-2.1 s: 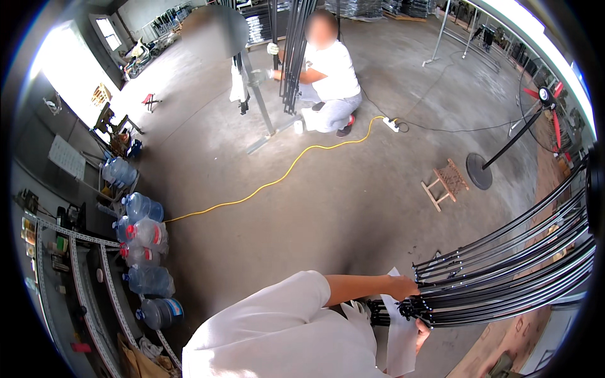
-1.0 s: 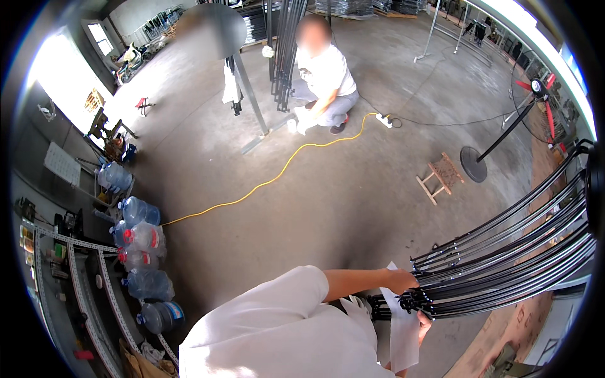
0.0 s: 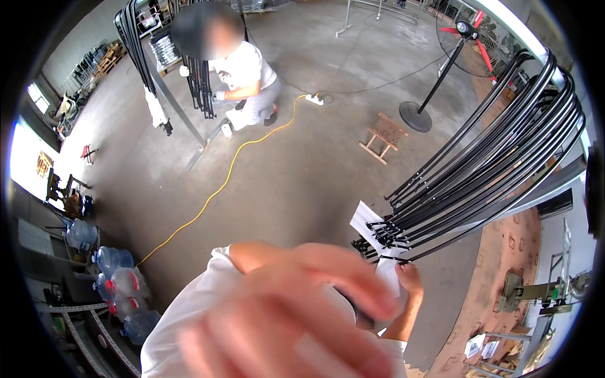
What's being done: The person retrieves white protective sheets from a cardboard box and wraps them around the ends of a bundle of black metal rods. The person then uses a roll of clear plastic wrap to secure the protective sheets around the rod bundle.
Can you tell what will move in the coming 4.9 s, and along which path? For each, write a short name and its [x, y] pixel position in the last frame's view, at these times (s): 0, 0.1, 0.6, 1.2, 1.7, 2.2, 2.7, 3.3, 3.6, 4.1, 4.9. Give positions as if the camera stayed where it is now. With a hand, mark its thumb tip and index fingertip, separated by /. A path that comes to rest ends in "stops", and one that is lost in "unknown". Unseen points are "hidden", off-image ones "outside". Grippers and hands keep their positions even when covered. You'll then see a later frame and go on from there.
white protective sheet: [383, 248] [401, 248] [401, 248] [401, 248] [398, 244] [393, 256] [389, 256] [374, 258] [376, 261] [378, 264] [390, 278]
bundle of black metal rods: [492, 170] [492, 170] [492, 170] [492, 170] [511, 209] [506, 221] [500, 229] [498, 223] [507, 234] [508, 241] [485, 233]
left hand: outside outside outside [347, 242]/[354, 225] [396, 240]/[404, 230] [395, 251]/[401, 242] [390, 250]/[396, 244] [377, 254]/[389, 247] [380, 252]/[388, 247] [382, 259]/[387, 252] [377, 257]/[384, 249]
right hand: [399, 266]/[402, 267] [414, 257]/[414, 254] unknown

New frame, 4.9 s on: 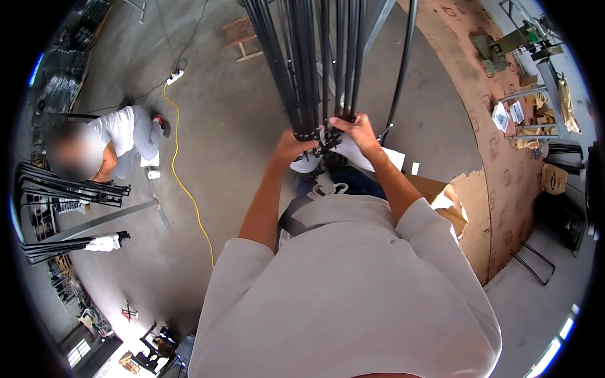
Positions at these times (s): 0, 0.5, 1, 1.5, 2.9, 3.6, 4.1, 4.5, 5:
white protective sheet: [346, 151] [348, 140] [347, 149] [329, 146] [309, 161] [323, 165] [319, 160] [323, 153] [325, 147]
bundle of black metal rods: [307, 61] [291, 75] [294, 75] [268, 80] [266, 86] [285, 92] [295, 73] [304, 61] [336, 33]
left hand: [317, 144]/[317, 130] [315, 146]/[313, 136] [316, 149]/[315, 136] [295, 153]/[294, 141] [267, 162]/[283, 150] [272, 149]/[276, 143] [281, 141]/[279, 127] [294, 139]/[295, 135] [311, 108]/[315, 100]
right hand: [334, 120]/[339, 116] [379, 106]/[379, 103] [330, 125]/[320, 115] [357, 106]/[358, 122] [305, 157]/[295, 147] [311, 148]/[314, 147] [313, 142]/[315, 139] [304, 138]/[294, 119] [321, 129]/[318, 121]

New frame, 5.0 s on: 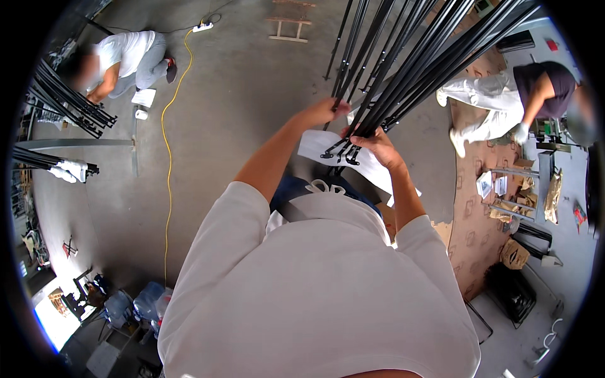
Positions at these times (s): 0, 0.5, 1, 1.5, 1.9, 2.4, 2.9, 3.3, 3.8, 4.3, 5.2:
white protective sheet: [352, 159] [348, 170] [367, 175] [363, 175] [357, 175] [361, 171] [361, 163] [361, 172] [350, 170] [348, 171] [328, 176]
bundle of black metal rods: [411, 66] [415, 72] [414, 67] [408, 76] [404, 65] [407, 72] [407, 57] [415, 76] [383, 85] [399, 74] [325, 110]
left hand: [341, 115]/[347, 109] [331, 138]/[335, 134] [345, 158]/[342, 141] [329, 159]/[326, 150] [318, 155]/[317, 161] [317, 154]/[314, 152] [327, 151]/[312, 150] [320, 162]/[317, 158] [303, 153]/[303, 151] [317, 143]/[319, 140] [302, 153]/[307, 146]
right hand: [352, 141]/[351, 132] [338, 160]/[333, 144] [367, 138]/[358, 135] [337, 141]/[327, 141] [330, 147]/[325, 147] [328, 148]/[319, 146] [325, 145]/[317, 142] [322, 150]/[319, 150] [318, 154]/[310, 147] [351, 135]/[343, 140] [345, 163]/[343, 162]

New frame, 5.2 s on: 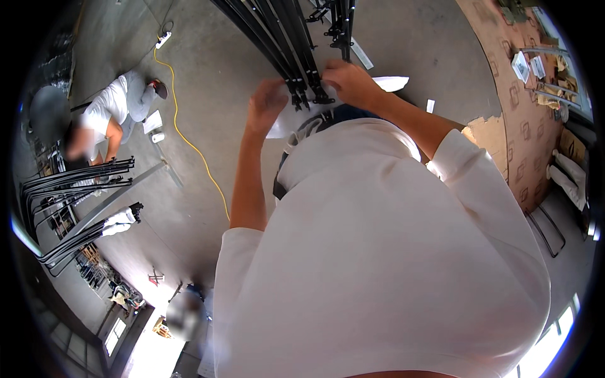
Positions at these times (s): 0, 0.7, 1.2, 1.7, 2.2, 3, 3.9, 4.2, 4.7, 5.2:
white protective sheet: [321, 106] [329, 107] [338, 102] [337, 106] [323, 102] [304, 106] [298, 113] [283, 114] [321, 106] [325, 107]
bundle of black metal rods: [279, 43] [280, 32] [279, 21] [272, 15] [272, 25] [279, 7] [281, 11] outside outside [273, 6]
left hand: [282, 96]/[283, 86] [282, 94]/[282, 90] [285, 92]/[280, 93] [291, 89]/[293, 94] [282, 85]/[279, 88] [284, 79]/[283, 78] [305, 85]/[306, 68] [276, 89]/[291, 72] [295, 82]/[303, 71] [283, 110]/[278, 102]
right hand: [333, 85]/[330, 85] [333, 94]/[337, 89] [331, 79]/[340, 79] [323, 83]/[330, 77] [313, 84]/[319, 77] [284, 70]/[285, 65] [320, 104]/[313, 76] [308, 106]/[316, 101] [314, 93]/[309, 90] [312, 92]/[322, 91]

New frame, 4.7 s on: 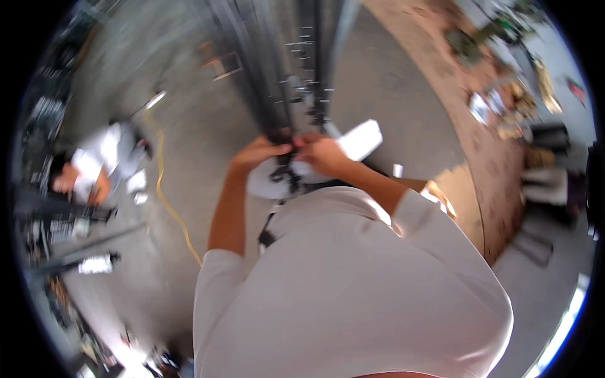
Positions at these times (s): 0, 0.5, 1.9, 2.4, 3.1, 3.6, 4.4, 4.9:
white protective sheet: [307, 170] [310, 172] [316, 173] [318, 173] [303, 176] [290, 178] [275, 178] [280, 182]
bundle of black metal rods: [257, 71] [271, 82] [284, 75] [287, 74] [277, 94] [265, 107] [262, 118] [264, 114]
left hand: [287, 149]/[292, 141] [274, 175]/[269, 169] [289, 170]/[288, 169] [297, 165]/[295, 161] [297, 172]/[293, 157] [289, 175]/[284, 160] [280, 171]/[259, 148] [289, 178]/[281, 183]
right hand: [302, 159]/[297, 157] [299, 158]/[307, 158] [302, 158]/[318, 153] [307, 158]/[321, 157] [323, 153]/[317, 155] [312, 156]/[309, 153] [270, 175]/[264, 161] [270, 164]/[257, 151]

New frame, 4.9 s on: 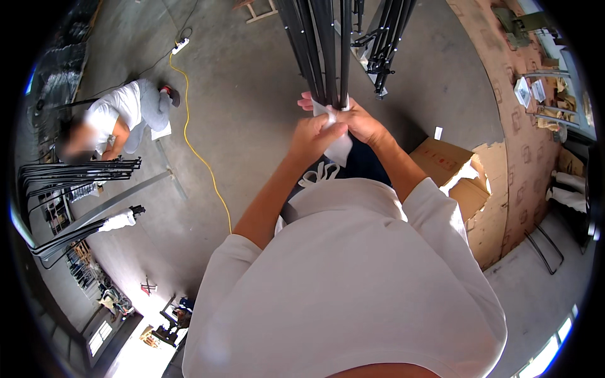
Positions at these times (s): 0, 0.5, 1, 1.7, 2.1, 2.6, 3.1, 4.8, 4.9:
white protective sheet: [335, 132] [342, 140] [348, 121] [338, 122] [342, 118] [337, 113] [320, 100] [326, 140] [325, 141]
bundle of black metal rods: [321, 52] [327, 39] outside outside outside outside [326, 56] [342, 31] [343, 25]
roll of clear plastic wrap: hidden hidden hidden hidden hidden hidden [347, 143] [358, 128] [359, 131]
left hand: [346, 129]/[334, 134] [357, 133]/[355, 135] [340, 97]/[326, 84] [344, 110]/[350, 88] [350, 104]/[349, 81] [345, 100]/[338, 83] [331, 95]/[320, 78] [340, 110]/[338, 108] [335, 112]/[334, 110]
right hand: [326, 110]/[309, 94] [368, 143]/[344, 105] [366, 104]/[368, 109] [337, 100]/[334, 98] unknown

